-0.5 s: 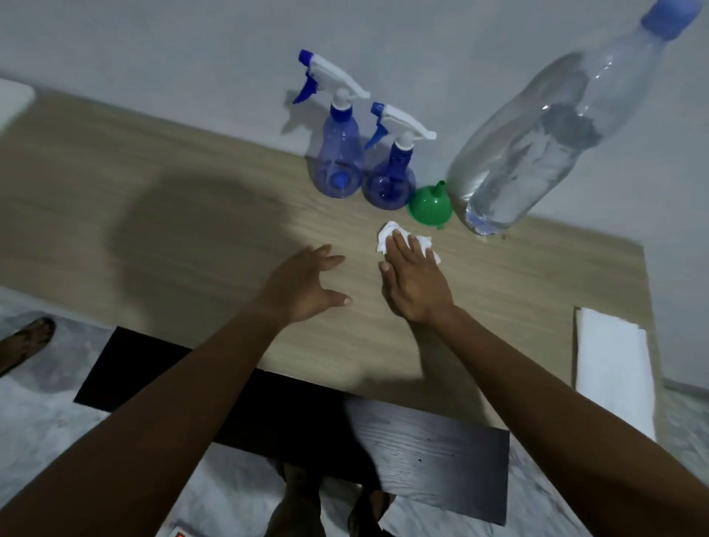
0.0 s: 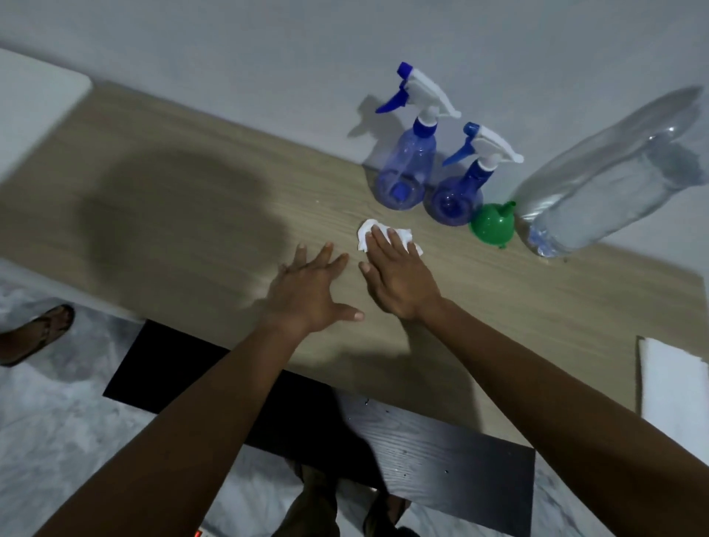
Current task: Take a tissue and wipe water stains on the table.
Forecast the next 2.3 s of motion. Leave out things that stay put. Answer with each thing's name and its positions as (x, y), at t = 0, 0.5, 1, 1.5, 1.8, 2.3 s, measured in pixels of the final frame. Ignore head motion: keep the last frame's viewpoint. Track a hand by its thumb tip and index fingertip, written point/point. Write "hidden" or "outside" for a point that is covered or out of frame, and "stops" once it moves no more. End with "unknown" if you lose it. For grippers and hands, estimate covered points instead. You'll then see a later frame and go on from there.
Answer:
crumpled white tissue: (385, 236) (360, 270) (376, 352) (682, 410) outside outside
left hand: (365, 311)/(345, 250) (330, 336)/(318, 263) (337, 386)/(338, 303) (584, 429)/(575, 369) (708, 466)/(691, 388) outside/(693, 359)
right hand: (368, 265)/(371, 237) (346, 300)/(345, 271) (399, 378)/(386, 374) (693, 406)/(693, 409) outside outside

